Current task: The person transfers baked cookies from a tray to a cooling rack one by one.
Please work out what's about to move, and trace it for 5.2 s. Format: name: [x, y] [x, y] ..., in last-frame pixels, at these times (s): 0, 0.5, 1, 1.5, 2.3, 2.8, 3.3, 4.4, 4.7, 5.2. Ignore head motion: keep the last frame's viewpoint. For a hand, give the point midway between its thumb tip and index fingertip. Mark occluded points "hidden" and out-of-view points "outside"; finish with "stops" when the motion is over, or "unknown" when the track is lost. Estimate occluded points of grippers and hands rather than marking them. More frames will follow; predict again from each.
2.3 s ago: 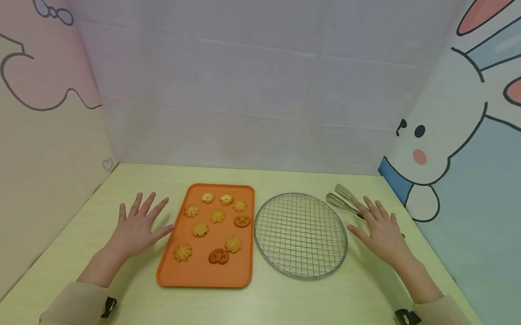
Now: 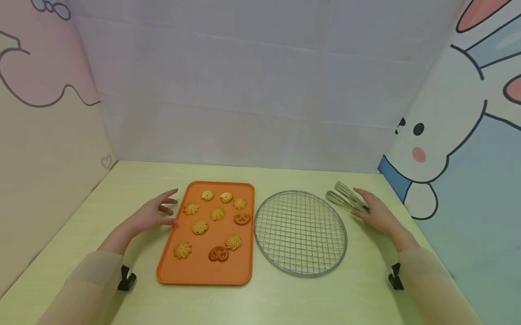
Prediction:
metal tongs: [360, 207] [361, 207] [362, 208] [361, 207] [358, 196] [350, 190] [340, 192] [291, 212] [282, 219] [274, 228]
right hand: [352, 200] [351, 202] [354, 205] [353, 204] [348, 194] [340, 188] [328, 191] [281, 214] [274, 221] [266, 231]

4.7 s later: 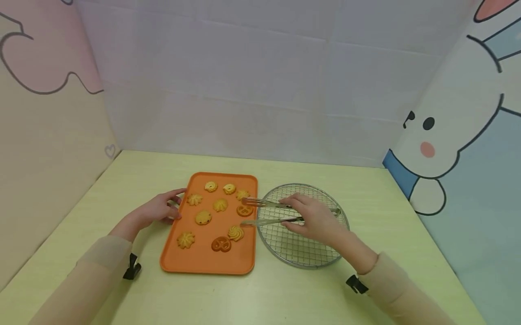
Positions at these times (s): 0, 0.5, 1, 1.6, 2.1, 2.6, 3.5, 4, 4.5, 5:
metal tongs: [288, 212] [280, 222] [274, 223] [272, 224] [271, 225] [271, 225] [275, 221] [287, 214] [302, 205] [318, 198]
golden swirl cookie: [236, 233] [236, 233] [236, 233] [236, 233] [233, 233] [235, 232] [236, 228] [246, 220] [259, 206] [275, 195]
right hand: [279, 214] [270, 224] [265, 226] [264, 227] [264, 228] [263, 228] [268, 225] [280, 218] [294, 207] [309, 200]

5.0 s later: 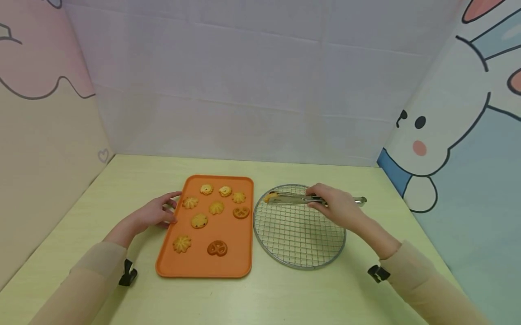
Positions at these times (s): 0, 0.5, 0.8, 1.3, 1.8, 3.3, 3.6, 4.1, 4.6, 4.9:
metal tongs: [314, 199] [322, 198] [323, 197] [322, 195] [318, 194] [315, 203] [315, 200] [313, 196] [307, 196] [301, 201]
golden swirl cookie: [272, 196] [281, 193] [283, 191] [285, 191] [283, 191] [280, 203] stops
right hand: [305, 201] [313, 200] [314, 199] [314, 197] [310, 195] [308, 204] [307, 202] [306, 195] [299, 197] [293, 200]

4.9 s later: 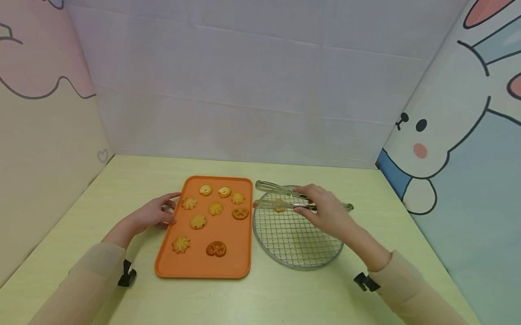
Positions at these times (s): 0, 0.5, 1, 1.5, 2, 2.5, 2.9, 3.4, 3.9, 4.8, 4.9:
metal tongs: [300, 201] [285, 213] [269, 228] [258, 238] [256, 242] [256, 245] [256, 243] [257, 241] [259, 240] [267, 236] [269, 235]
right hand: [293, 200] [276, 215] [259, 231] [250, 241] [247, 245] [247, 248] [248, 246] [249, 244] [250, 244] [257, 239] [260, 238]

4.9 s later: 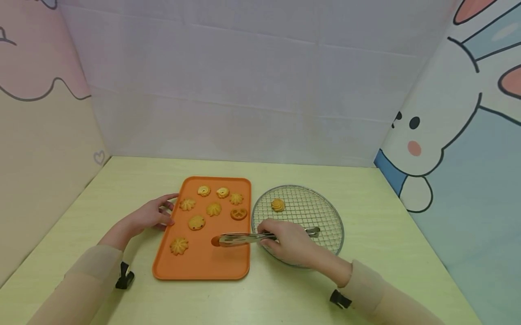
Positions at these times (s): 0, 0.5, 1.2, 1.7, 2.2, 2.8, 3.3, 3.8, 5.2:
metal tongs: [267, 236] [284, 228] [311, 217] [327, 208] [336, 207] [338, 206] [333, 209] [332, 208] [335, 205]
brown pretzel-shaped cookie: [220, 241] [234, 230] [262, 210] [281, 196] [294, 195] [298, 196] [294, 202] stops
right hand: [257, 239] [274, 231] [302, 219] [319, 209] [328, 208] [330, 207] [324, 209] [324, 208] [327, 205]

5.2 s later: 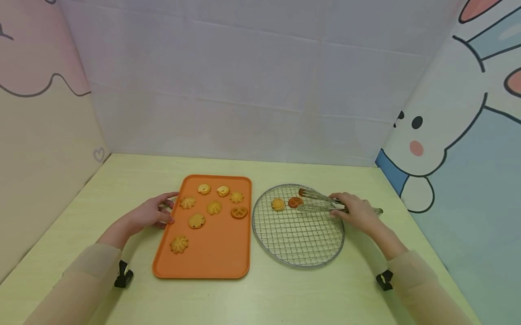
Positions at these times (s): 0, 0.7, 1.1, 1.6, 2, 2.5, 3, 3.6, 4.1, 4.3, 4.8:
metal tongs: [337, 205] [336, 198] [332, 195] [324, 191] [310, 194] [286, 202] [265, 218] [239, 232] [227, 241] [225, 241] [219, 240]
right hand: [329, 205] [327, 198] [323, 194] [314, 191] [300, 193] [276, 204] [254, 218] [229, 234] [217, 243] [215, 242] [210, 241]

